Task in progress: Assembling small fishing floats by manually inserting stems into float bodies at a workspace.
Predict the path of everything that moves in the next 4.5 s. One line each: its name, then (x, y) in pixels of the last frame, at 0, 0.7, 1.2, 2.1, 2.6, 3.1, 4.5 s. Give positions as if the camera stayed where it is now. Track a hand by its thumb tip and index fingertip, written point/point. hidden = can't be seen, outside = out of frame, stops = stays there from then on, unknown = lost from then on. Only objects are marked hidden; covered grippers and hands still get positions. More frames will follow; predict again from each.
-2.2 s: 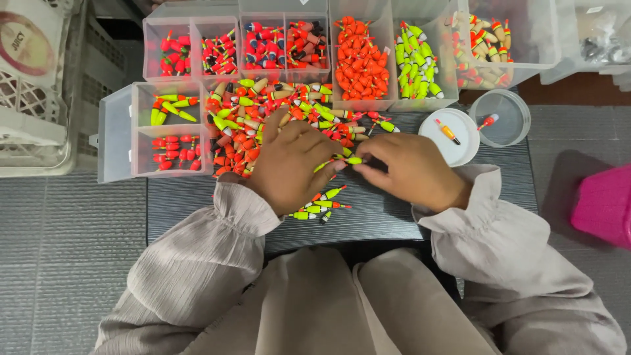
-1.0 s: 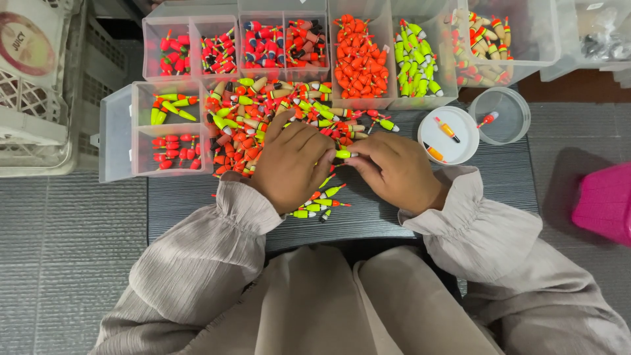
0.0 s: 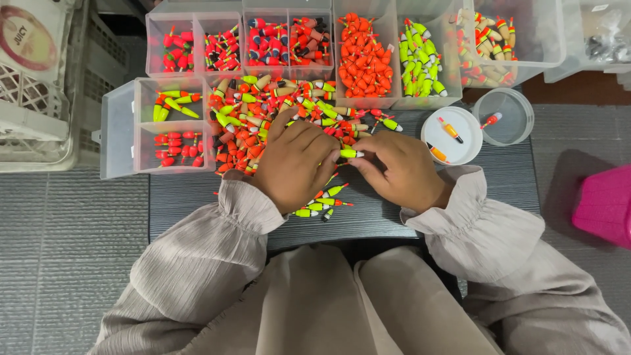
yellow float with white band: (391, 124) (391, 124) (391, 124) (391, 124) (349, 151) stops
left hand: (338, 151)/(333, 149) (338, 151)/(333, 149) (339, 153)/(335, 151) (336, 145)/(336, 122) (340, 152)/(340, 141) (337, 149)/(332, 144) (339, 148)/(334, 144)
right hand: (352, 158)/(352, 144) (354, 158)/(352, 146) (356, 155)/(354, 148) (401, 120)/(408, 109) (352, 155)/(353, 142) (348, 155)/(348, 135) (352, 151)/(351, 140)

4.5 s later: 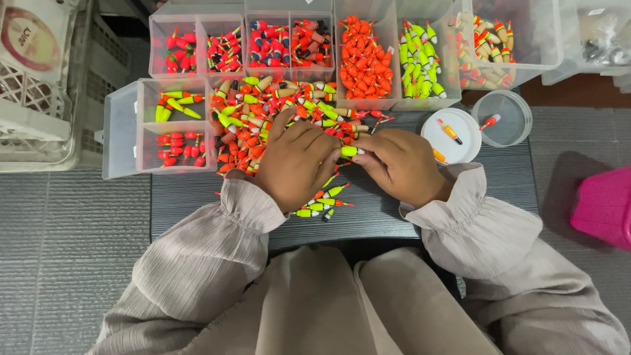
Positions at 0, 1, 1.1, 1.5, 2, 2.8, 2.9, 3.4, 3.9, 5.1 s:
tan float with orange and yellow bands: hidden hidden hidden hidden (362, 137) (349, 150) stops
left hand: (339, 150)/(335, 146) (341, 151)/(336, 148) (340, 151)/(336, 147) (340, 150)/(339, 140) (336, 145)/(338, 118) (339, 152)/(334, 146) (340, 151)/(334, 145) (332, 152)/(331, 149) (335, 151)/(333, 148) (337, 152)/(335, 151)
right hand: (352, 153)/(351, 141) (353, 157)/(357, 146) (352, 155)/(354, 141) (355, 151)/(356, 138) (396, 114)/(398, 103) (356, 154)/(355, 144) (356, 154)/(354, 145) (357, 152)/(354, 142) (351, 158)/(354, 138) (351, 156)/(354, 147)

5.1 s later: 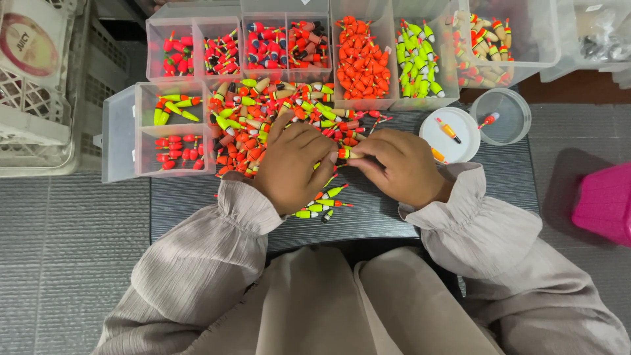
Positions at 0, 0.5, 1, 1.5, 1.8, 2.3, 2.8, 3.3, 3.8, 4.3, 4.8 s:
tan float with orange and yellow bands: (348, 153) (351, 154) (365, 134) hidden hidden hidden hidden hidden hidden hidden hidden
orange float: hidden hidden hidden (416, 147) (416, 147) (414, 150) (353, 163) stops
left hand: (335, 153)/(333, 153) (336, 155)/(334, 153) (339, 151)/(341, 134) (336, 150)/(339, 130) (334, 149)/(337, 136) (337, 151)/(342, 137) (346, 159)/(340, 154) (340, 158)/(337, 155) stops
right hand: (349, 157)/(351, 148) (352, 157)/(355, 144) (369, 138)/(371, 132) (525, 47)/(569, 14) (424, 146)/(428, 135) (410, 153)/(414, 148) (348, 168)/(345, 158) (349, 164)/(351, 154) stops

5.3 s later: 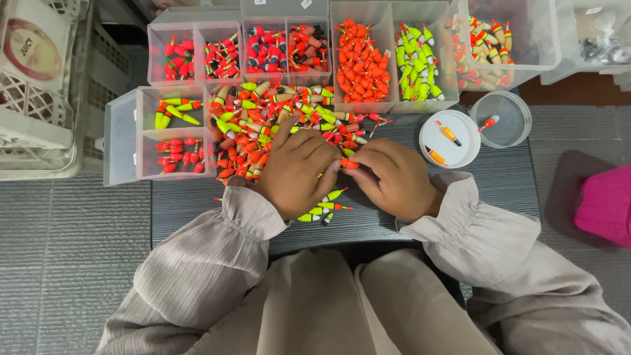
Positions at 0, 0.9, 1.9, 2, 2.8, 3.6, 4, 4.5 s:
orange float: (349, 164) (350, 162) (336, 153) (338, 153) (343, 150) hidden hidden hidden
left hand: (339, 161)/(335, 159) (339, 161)/(337, 158) (327, 150)/(328, 149) (328, 153)/(330, 150) (334, 150)/(333, 143) (324, 141)/(327, 128) (330, 148)/(329, 141) (333, 148)/(332, 142)
right hand: (347, 167)/(347, 154) (347, 166)/(348, 152) (346, 152)/(347, 139) (345, 158)/(352, 136) (345, 153)/(345, 138) (352, 155)/(354, 144) (347, 150)/(343, 136) (345, 153)/(345, 134)

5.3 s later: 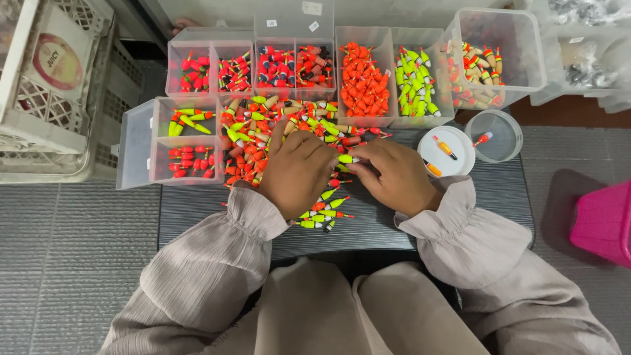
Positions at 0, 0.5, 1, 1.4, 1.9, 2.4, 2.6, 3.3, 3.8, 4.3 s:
left hand: (335, 160)/(334, 153) (338, 161)/(335, 154) (336, 159)/(334, 152) (336, 160)/(334, 153) (336, 159)/(333, 154) (334, 157)/(337, 144) (329, 153)/(330, 128) (334, 158)/(334, 147) (333, 160)/(333, 157) (334, 160)/(333, 157)
right hand: (350, 163)/(349, 149) (351, 164)/(351, 152) (349, 164)/(349, 150) (349, 163)/(349, 150) (350, 162)/(350, 150) (358, 156)/(359, 146) (414, 107)/(422, 95) (352, 161)/(353, 151) stops

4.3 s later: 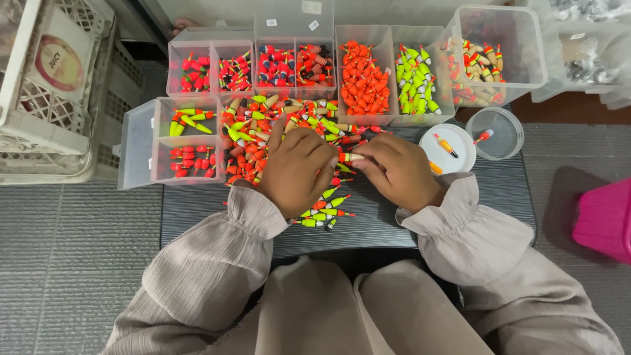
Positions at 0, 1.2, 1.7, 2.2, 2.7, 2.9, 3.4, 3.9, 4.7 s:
tan float with orange and yellow bands: (350, 157) (351, 157) (351, 158) (352, 158) (354, 159) (379, 126) hidden hidden hidden
left hand: (334, 159)/(333, 156) (335, 159)/(332, 158) (335, 159)/(333, 158) (336, 159)/(335, 157) (336, 161)/(337, 157) (338, 156)/(335, 143) (332, 152)/(330, 132) (333, 154)/(333, 140) (345, 166)/(338, 153)
right hand: (355, 157)/(354, 150) (354, 161)/(356, 147) (354, 161)/(355, 149) (355, 161)/(355, 154) (356, 160)/(356, 157) (382, 132)/(386, 126) (390, 130)/(392, 122) (358, 153)/(361, 137) (387, 137)/(381, 120)

